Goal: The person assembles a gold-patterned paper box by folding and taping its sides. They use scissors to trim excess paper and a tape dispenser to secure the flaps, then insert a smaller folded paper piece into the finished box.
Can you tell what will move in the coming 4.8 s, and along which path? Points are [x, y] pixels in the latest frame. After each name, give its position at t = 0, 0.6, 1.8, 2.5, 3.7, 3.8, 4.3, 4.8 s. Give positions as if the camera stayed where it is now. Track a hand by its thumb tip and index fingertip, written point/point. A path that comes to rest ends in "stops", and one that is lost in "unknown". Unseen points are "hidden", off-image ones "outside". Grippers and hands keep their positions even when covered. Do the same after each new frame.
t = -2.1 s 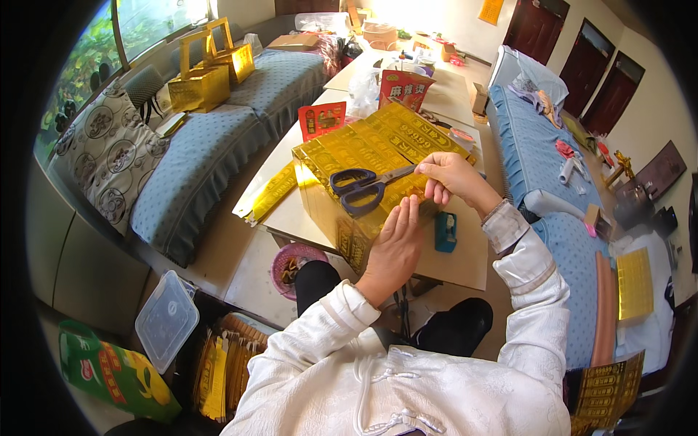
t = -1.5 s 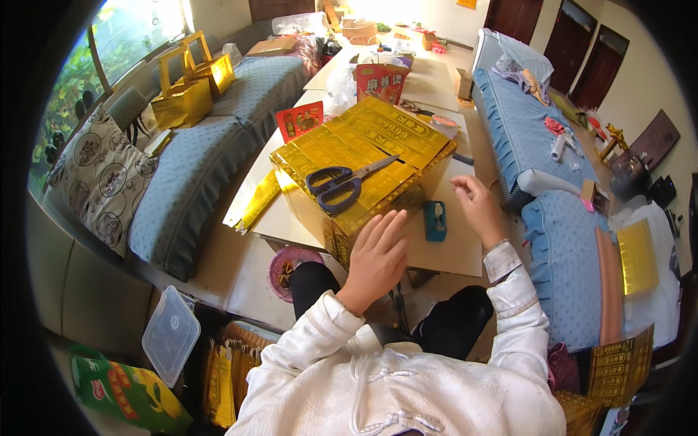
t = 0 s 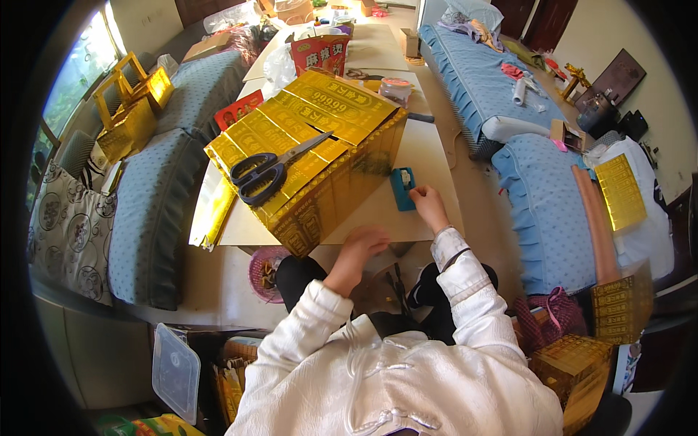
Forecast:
strip of clear tape: hidden hidden [418, 213] [313, 223] [309, 185] stops
left hand: [374, 236]/[382, 232] [397, 204]/[407, 206] [400, 177]/[391, 174] [243, 232]/[243, 234] [266, 222]/[265, 232] stops
right hand: [410, 191]/[412, 192] [419, 222]/[418, 225] [434, 239]/[434, 242] [377, 211]/[382, 206] [346, 148]/[349, 137] stops

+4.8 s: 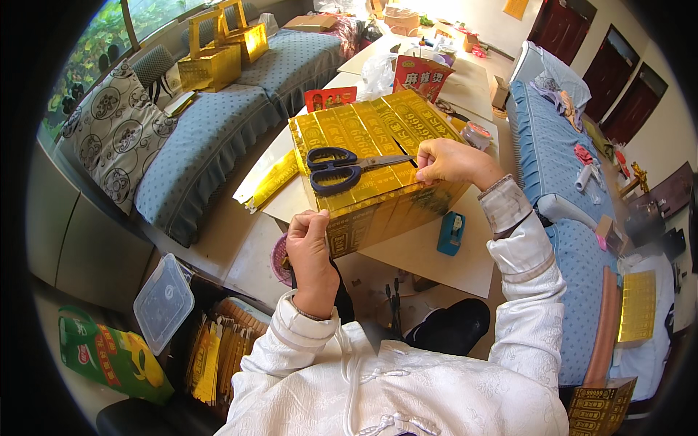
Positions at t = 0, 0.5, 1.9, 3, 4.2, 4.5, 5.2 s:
strip of clear tape: [373, 195] [373, 196] [361, 203] [357, 207] [353, 205] hidden hidden
left hand: [324, 213]/[316, 222] [326, 214]/[317, 223] [328, 207]/[321, 216] [326, 208]/[319, 215] [320, 223]/[313, 208] [333, 225]/[330, 204] [341, 223]/[356, 202]
right hand: [419, 177]/[425, 170] [420, 179]/[430, 172] [385, 227]/[370, 196] [368, 244]/[357, 205] [349, 240]/[327, 219] [369, 182]/[362, 171] [385, 167]/[385, 153]

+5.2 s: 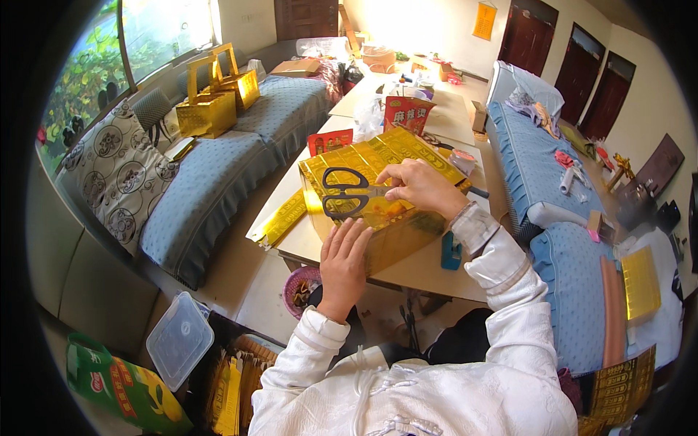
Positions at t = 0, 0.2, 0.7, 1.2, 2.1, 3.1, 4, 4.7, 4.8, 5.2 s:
black-handled scissors: [362, 192] [416, 181] [485, 259] [469, 264] [476, 264] stops
creased gold paper sheet: [420, 152] [420, 152] [420, 152] [420, 152] [419, 169] [451, 154] [467, 167] [461, 168] stops
left hand: [356, 249]/[369, 228] [341, 250]/[359, 228] [332, 221]/[338, 209] [350, 172]/[335, 154] [363, 165]/[350, 147] [368, 165]/[354, 143] [382, 164]/[365, 143] [438, 170]/[438, 166] [436, 182]/[433, 175] [432, 199]/[431, 188]
right hand: [389, 197]/[387, 185] [444, 193]/[443, 183] [491, 267]/[491, 267] [474, 274]/[477, 273] [444, 187]/[450, 170] [453, 177]/[463, 169] [466, 190]/[468, 182] [492, 198]/[486, 180] [490, 199]/[491, 185] [481, 218]/[481, 204]

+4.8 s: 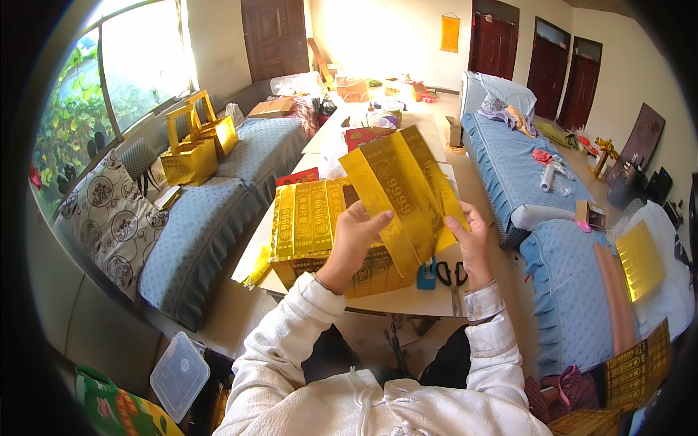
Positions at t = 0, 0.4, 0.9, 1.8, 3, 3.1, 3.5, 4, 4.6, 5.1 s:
large gold paper box: [333, 234] [333, 234] [333, 234] [333, 234] [333, 234] [333, 234] [333, 234] [348, 231] [337, 239] [330, 241]
creased gold paper sheet: [402, 198] [401, 196] [403, 209] [411, 230] [406, 223] [399, 225] [378, 200] [382, 202] [384, 222] [386, 229]
left hand: [389, 210]/[388, 202] [386, 226]/[386, 216] [389, 242]/[389, 232] [394, 263]/[392, 251] [383, 255]/[366, 226] [378, 245]/[354, 216] [348, 209]/[342, 192] [386, 243]/[379, 219] [371, 269]/[374, 245] [372, 287]/[373, 258]
right hand: [450, 216]/[451, 201] [441, 236]/[442, 222] [446, 242]/[446, 235] [480, 238]/[479, 229] [467, 221]/[461, 222] [455, 219]/[450, 213] [411, 208]/[412, 204] [413, 216]/[412, 207] [411, 254]/[417, 238] [410, 268]/[418, 249]

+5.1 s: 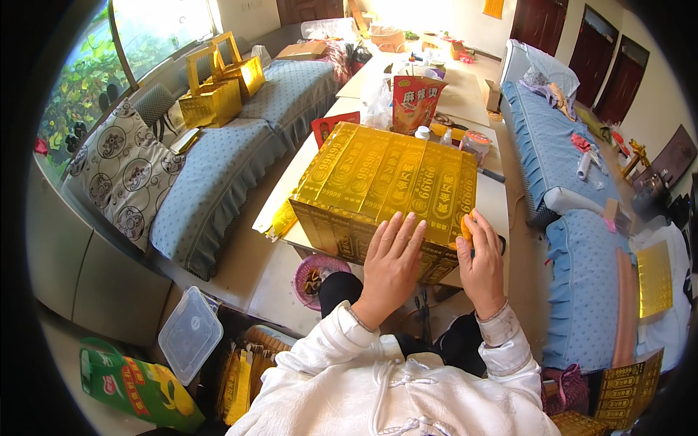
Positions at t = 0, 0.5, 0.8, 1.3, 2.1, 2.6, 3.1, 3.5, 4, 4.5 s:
left hand: [415, 254]/[422, 222] [415, 256]/[419, 219] [414, 254]/[422, 221] [404, 256]/[411, 222] [421, 259]/[434, 223] [432, 259]/[454, 230] [434, 259]/[455, 229] [433, 259]/[454, 226] [431, 258]/[453, 226] [426, 256]/[445, 228]
right hand: [459, 238]/[468, 219] [456, 239]/[466, 217] [456, 239]/[467, 218] [446, 243]/[459, 216] [457, 224]/[461, 208] [448, 163]/[454, 143] [437, 155]/[442, 140] [434, 152]/[438, 136] [435, 151]/[437, 138] [476, 192]/[476, 178]

